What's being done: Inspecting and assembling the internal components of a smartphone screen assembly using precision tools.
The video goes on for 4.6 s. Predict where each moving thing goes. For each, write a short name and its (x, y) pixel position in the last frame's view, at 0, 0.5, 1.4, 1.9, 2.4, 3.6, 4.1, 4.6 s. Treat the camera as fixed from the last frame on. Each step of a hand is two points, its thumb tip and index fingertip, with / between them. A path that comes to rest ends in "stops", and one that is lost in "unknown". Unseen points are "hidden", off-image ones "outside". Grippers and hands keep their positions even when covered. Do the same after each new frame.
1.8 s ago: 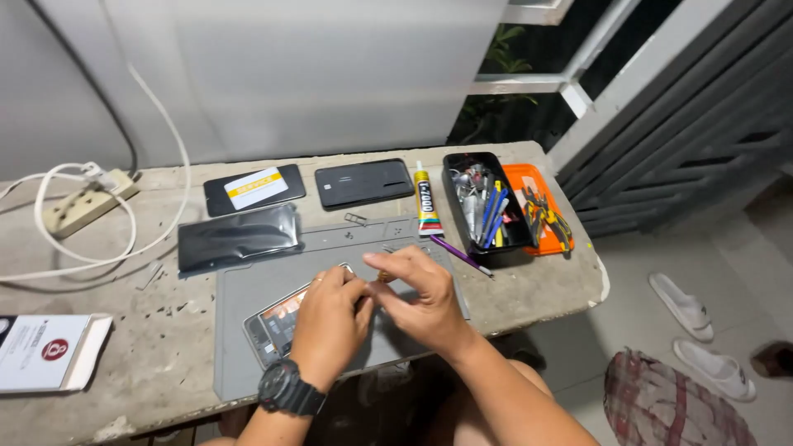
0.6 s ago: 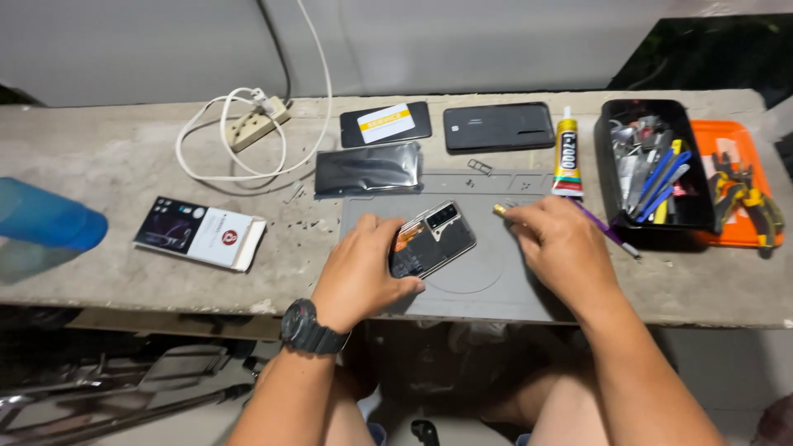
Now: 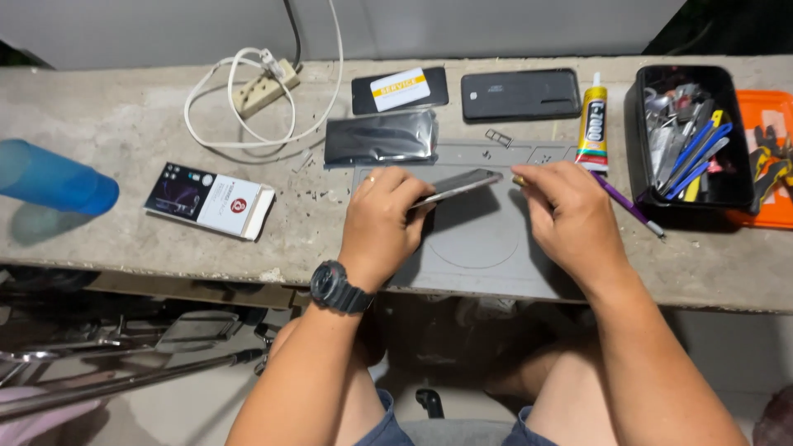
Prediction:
smartphone with exposed internals: (444, 191) (445, 188) (428, 167) (413, 157) (398, 159) (409, 167) (409, 166) (406, 160)
gold precision screwdriver: (535, 193) (533, 211) (528, 244) (536, 227) (606, 211) hidden hidden (616, 220)
left hand: (425, 204)/(428, 196) (425, 184)/(433, 199) (386, 182)/(405, 178) (377, 179)/(391, 163) (375, 183)/(377, 168) (386, 194)/(385, 179) (385, 193)/(385, 177) (386, 188)/(383, 174)
right hand: (525, 186)/(512, 175) (528, 165)/(489, 188) (530, 182)/(516, 178) (528, 230)/(536, 226) (608, 203)/(612, 215) (570, 133)/(568, 136) (561, 151)/(568, 155) (501, 171)/(499, 169)

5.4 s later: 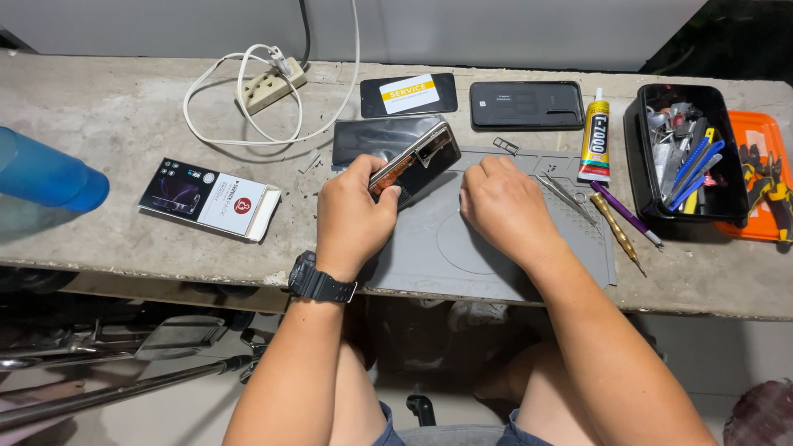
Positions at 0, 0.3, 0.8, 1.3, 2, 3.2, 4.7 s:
smartphone with exposed internals: (411, 164) (411, 164) (413, 168) (413, 168) (458, 186) (469, 197) (469, 228)
left hand: (391, 190)/(388, 174) (391, 192)/(389, 176) (390, 193)/(389, 177) (389, 193)/(389, 177) (440, 207)/(435, 182) (456, 238)/(449, 163) (454, 264)/(458, 197)
right hand: (466, 191)/(476, 192) (539, 154)/(540, 154) (559, 160)/(559, 160) (570, 169)/(559, 166) (517, 177)/(522, 134) (526, 192)/(513, 174) (579, 197)/(564, 177)

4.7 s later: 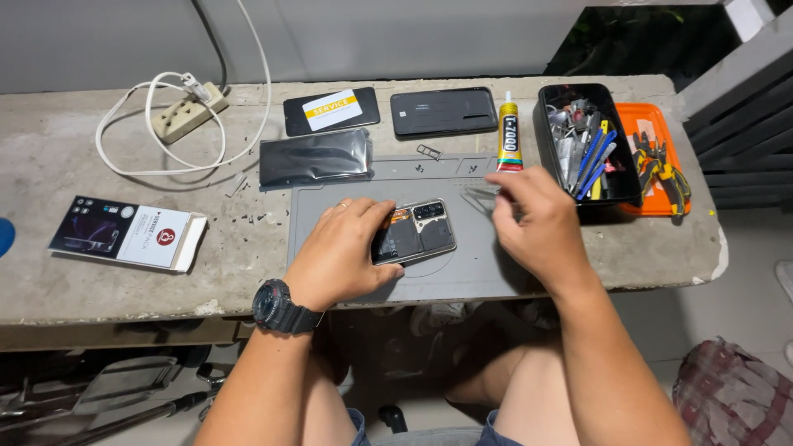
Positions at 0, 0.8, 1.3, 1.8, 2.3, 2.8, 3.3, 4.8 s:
silver pointed tweezers: (491, 202) (484, 206) (475, 217) (476, 217) (473, 219) stops
right hand: (500, 195)/(484, 178) (464, 219)/(471, 205) (455, 224)/(460, 216) (454, 223)/(457, 217) (454, 224)/(456, 221) stops

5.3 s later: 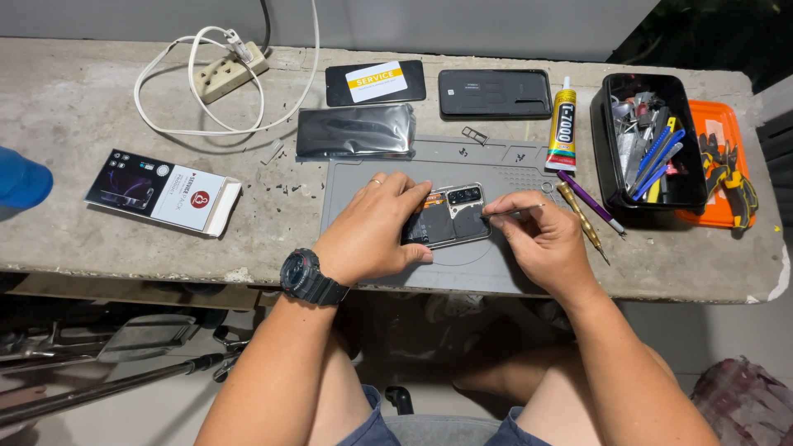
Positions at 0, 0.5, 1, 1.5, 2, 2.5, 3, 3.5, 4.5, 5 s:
smartphone with exposed internals: (437, 218) (436, 218) (437, 218) (440, 209) (425, 197) (419, 177) (423, 181) (395, 174) (443, 223) (443, 222)
silver pointed tweezers: (512, 212) (505, 213) (526, 194) (515, 195) (499, 182) (509, 201) stops
left hand: (431, 259)/(426, 188) (430, 260)/(424, 189) (434, 252)/(423, 188) (437, 236)/(426, 204) (382, 218)/(406, 207) (382, 184)/(401, 180) (367, 205)/(395, 189) (366, 204)/(394, 166) (441, 212)/(446, 189) (436, 217)/(445, 193)
right hand: (489, 214)/(493, 209) (491, 216)/(484, 210) (509, 209)/(506, 201) (524, 219)/(522, 193) (506, 185)/(503, 168) (527, 157)/(479, 122) (494, 160)/(448, 160) (595, 147)/(564, 146) (689, 179)/(681, 168) (714, 188)/(673, 181)

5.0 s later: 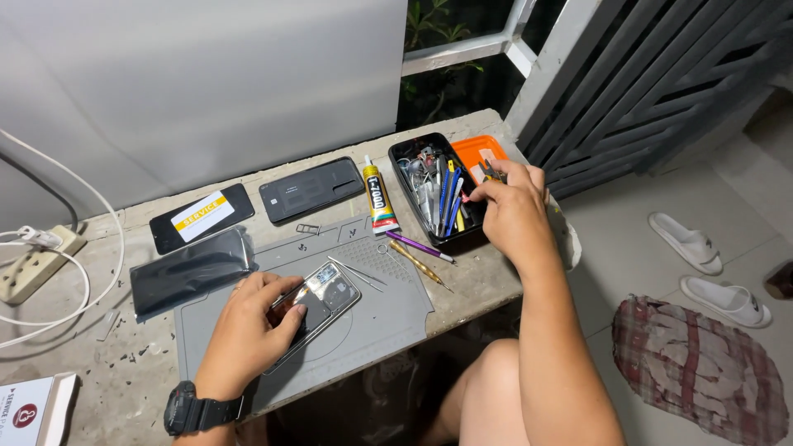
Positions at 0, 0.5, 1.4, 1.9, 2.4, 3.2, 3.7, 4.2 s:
flat steel tweezers: hidden hidden (469, 150) (451, 229) (372, 248) (370, 266) (362, 265) (289, 276)
left hand: (299, 309)/(303, 283) (302, 307)/(305, 284) (303, 308)/(307, 283) (312, 311)/(301, 278) (330, 335)/(305, 278) (331, 342)/(309, 281) (330, 345)/(312, 284) (290, 271)/(290, 263)
right hand: (500, 198)/(473, 202) (454, 183)/(453, 187) (491, 116)/(485, 123) (464, 178)/(456, 185) (373, 236)/(369, 238) (365, 275)/(363, 266) (365, 277)/(359, 276) (334, 270)/(322, 264)

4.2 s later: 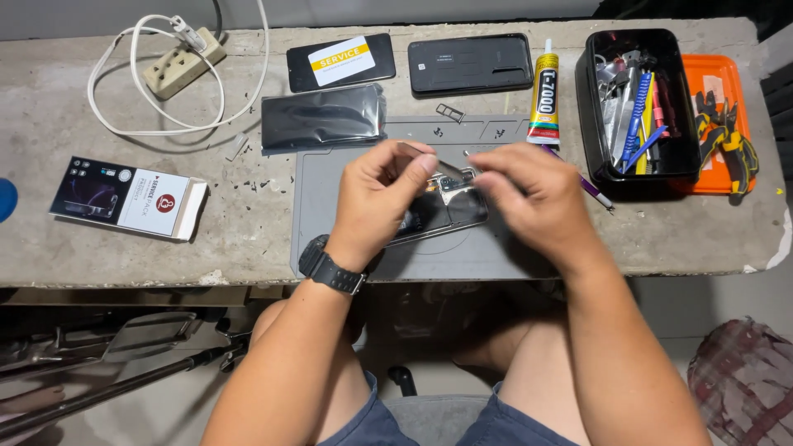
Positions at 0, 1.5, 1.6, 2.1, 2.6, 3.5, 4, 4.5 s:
gold precision screwdriver: hidden (527, 177) (519, 176) (510, 181) (506, 185) (487, 182) (488, 175) (511, 200)
flat steel tweezers: (436, 162) (374, 181) stops
left hand: (430, 157)/(431, 149) (440, 236)/(445, 188) (444, 235)/(447, 186) (446, 234)/(444, 186) (445, 242)/(447, 186) (431, 242)/(429, 180) stops
right hand: (480, 173)/(467, 162) (523, 183)/(550, 138) (517, 184)/(553, 126) (502, 182)/(518, 139) (497, 193)/(504, 151) (481, 191)/(491, 144) (464, 200)/(470, 176) (459, 201)/(466, 176)

